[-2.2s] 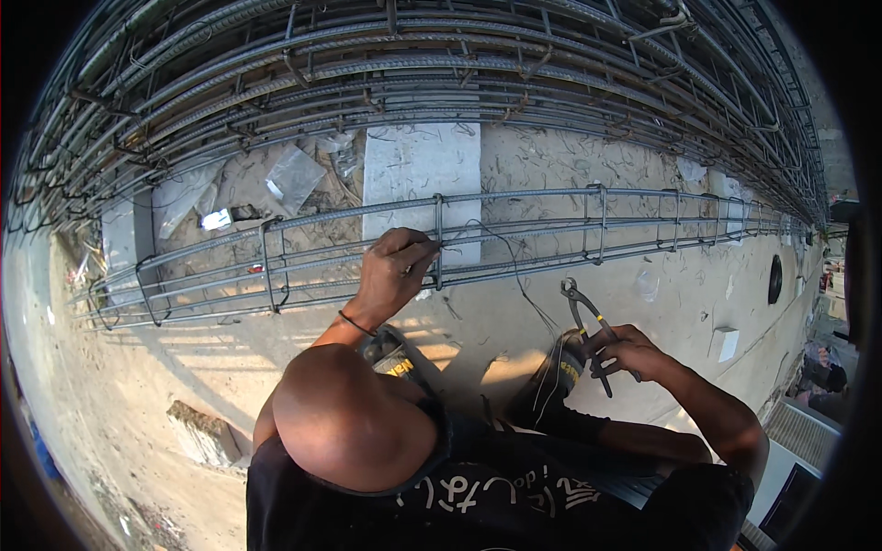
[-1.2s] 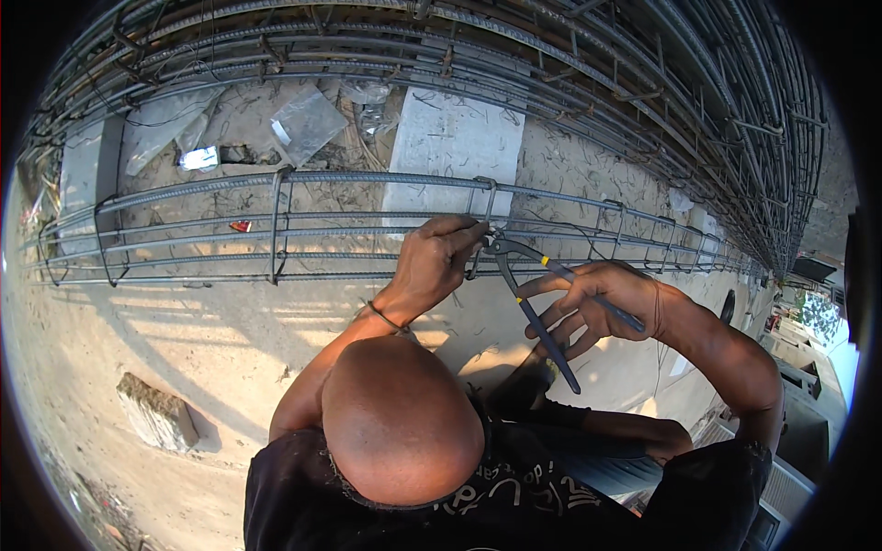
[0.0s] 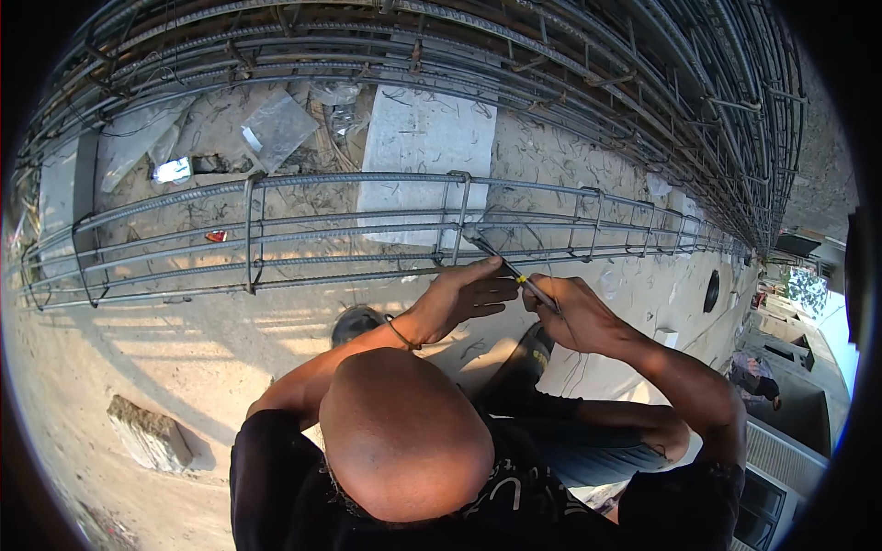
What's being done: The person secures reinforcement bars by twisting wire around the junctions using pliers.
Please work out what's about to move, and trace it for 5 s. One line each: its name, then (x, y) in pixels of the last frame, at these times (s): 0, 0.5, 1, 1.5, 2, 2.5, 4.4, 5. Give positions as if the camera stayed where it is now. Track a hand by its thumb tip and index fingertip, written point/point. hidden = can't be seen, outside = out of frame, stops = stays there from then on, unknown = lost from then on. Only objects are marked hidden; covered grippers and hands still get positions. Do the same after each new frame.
pliers with dark, yellow-banded handles: (522, 280) (531, 241) (516, 269) (537, 240) (522, 274) (509, 282) (532, 239) (532, 259)
thin tie wire: (562, 321) (547, 321) (529, 322) (574, 295) (618, 266) (612, 342) hidden hidden
left hand: (494, 259)/(513, 267) (472, 196)/(511, 192) (495, 205)/(503, 227) (514, 217)/(542, 219) (505, 216)/(500, 245) (502, 230)/(493, 251) (521, 221)/(536, 227) (502, 249)/(521, 237)
right hand: (540, 310)/(537, 307) (567, 256)/(554, 233) (559, 298)/(564, 279) (584, 247)/(586, 236) (561, 381)/(567, 301) (528, 308)/(537, 335) (568, 283)/(578, 271) (563, 306)/(559, 278)

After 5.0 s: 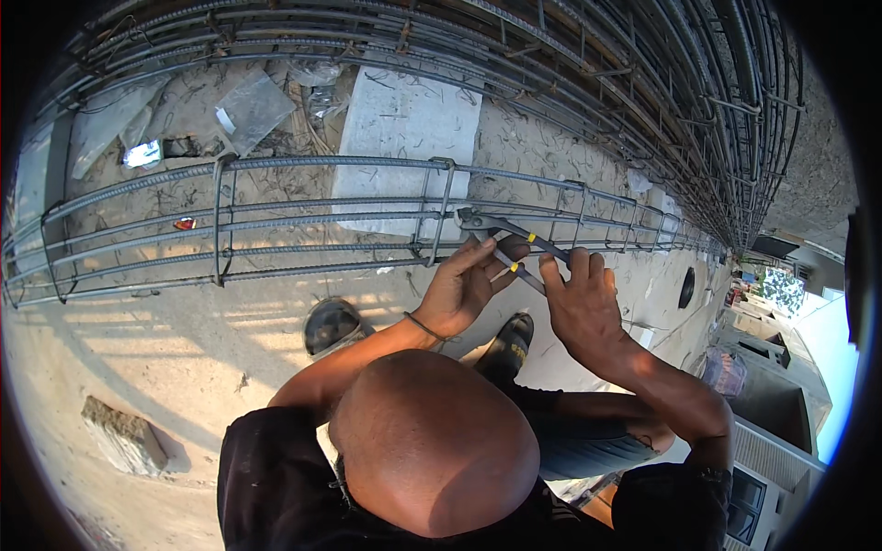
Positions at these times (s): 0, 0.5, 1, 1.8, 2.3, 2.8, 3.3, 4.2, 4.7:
pliers with dark, yellow-banded handles: (524, 253) (527, 316) (546, 320) stops
thin tie wire: hidden (469, 310) (427, 312) (413, 295) (410, 263) (417, 274) (414, 262) stops
left hand: (492, 241)/(510, 230) (481, 293)/(480, 296) (439, 300)/(445, 293) (413, 278)/(419, 279) (397, 245)/(389, 230) (418, 277)/(425, 271) (421, 284)/(426, 255) (420, 275)/(422, 276) (414, 260)/(410, 273)
right hand: (551, 303)/(548, 274) (541, 355)/(525, 339) (445, 334)/(434, 329) (439, 322)/(419, 339) (439, 271)/(433, 266) (433, 283)/(426, 295) (434, 272)/(444, 286) (414, 283)/(413, 284) (435, 278)/(432, 285)

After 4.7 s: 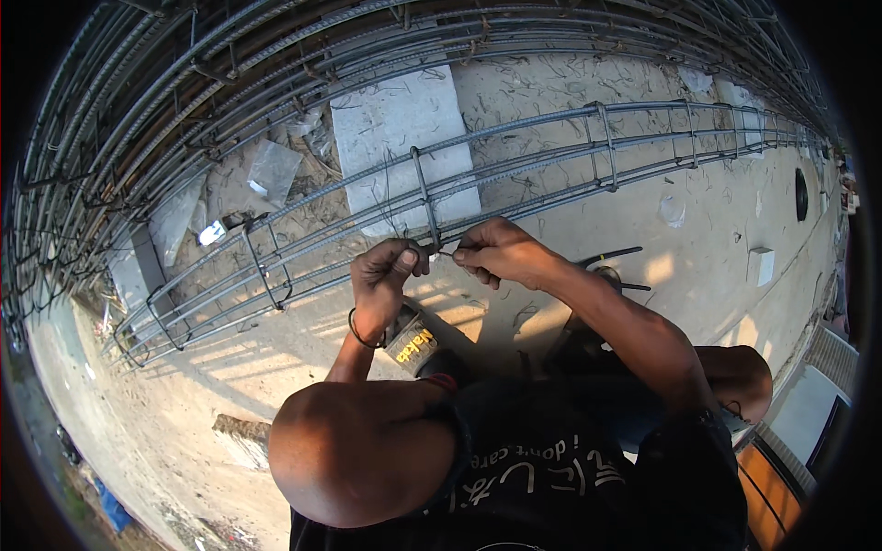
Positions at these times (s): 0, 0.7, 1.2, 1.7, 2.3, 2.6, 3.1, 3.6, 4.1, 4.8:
pliers with dark, yellow-banded handles: (612, 269) (612, 269) (612, 269) (612, 269) (612, 269) (601, 268) (604, 260) (494, 292) (443, 304) (329, 345)
thin tie wire: (440, 252) (464, 255) (483, 257) (469, 261) (452, 266) (454, 265) (453, 264) (465, 305) (473, 288) (489, 296)
left hand: (415, 250)/(421, 262) (499, 258)/(505, 238) (453, 267)/(439, 259) (431, 253)/(436, 258) (446, 316)/(424, 292) (432, 278)/(426, 259) (423, 262)/(422, 260) (428, 262)/(444, 264) (438, 263)/(447, 262) (439, 263)/(454, 265)
right hand: (459, 258)/(462, 265) (404, 261)/(412, 250) (524, 266)/(541, 249) (407, 271)/(433, 262) (622, 278)/(605, 255) (617, 278)/(605, 257) (616, 271)/(608, 264) (533, 305)/(505, 306) (507, 294)/(495, 291) (498, 321)/(485, 321)

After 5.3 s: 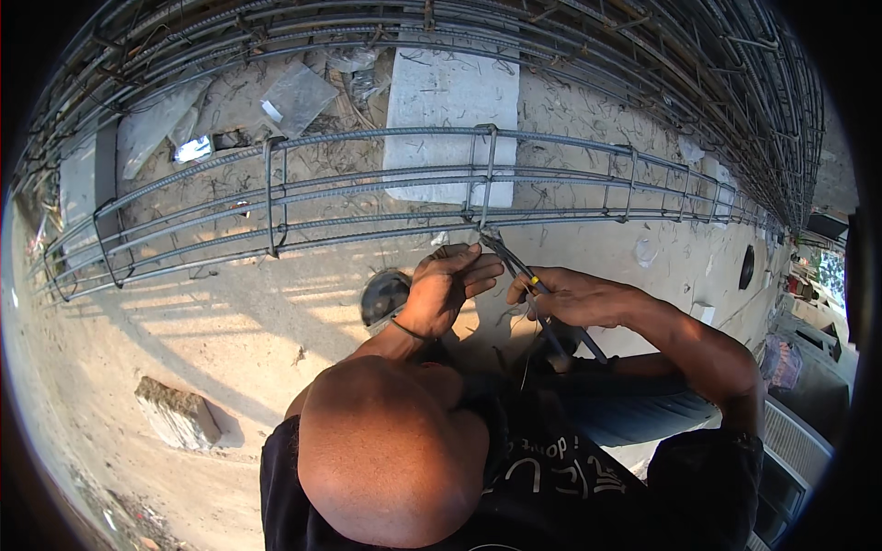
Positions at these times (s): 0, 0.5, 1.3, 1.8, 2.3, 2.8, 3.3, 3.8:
pliers with dark, yellow-banded handles: (531, 287) (536, 280) (536, 276) (540, 269) (520, 288) (498, 303) (524, 292) (521, 305)
thin tie wire: (524, 306) (525, 308) (519, 301) (502, 269) (485, 239) (476, 242) stops
left hand: (471, 245)/(484, 251) (474, 245)/(484, 251) (475, 247)/(484, 246) (525, 222)/(537, 246) (518, 237)/(533, 250) (511, 246)/(517, 260) (521, 240)/(530, 265) (517, 243)/(506, 274)
right hand: (533, 308)/(518, 306) (570, 293)/(527, 296) (546, 290)/(536, 289) (550, 298)/(546, 276) (531, 296)/(529, 271) (513, 296)/(492, 303) (525, 323)/(530, 330) (516, 351)/(541, 327)

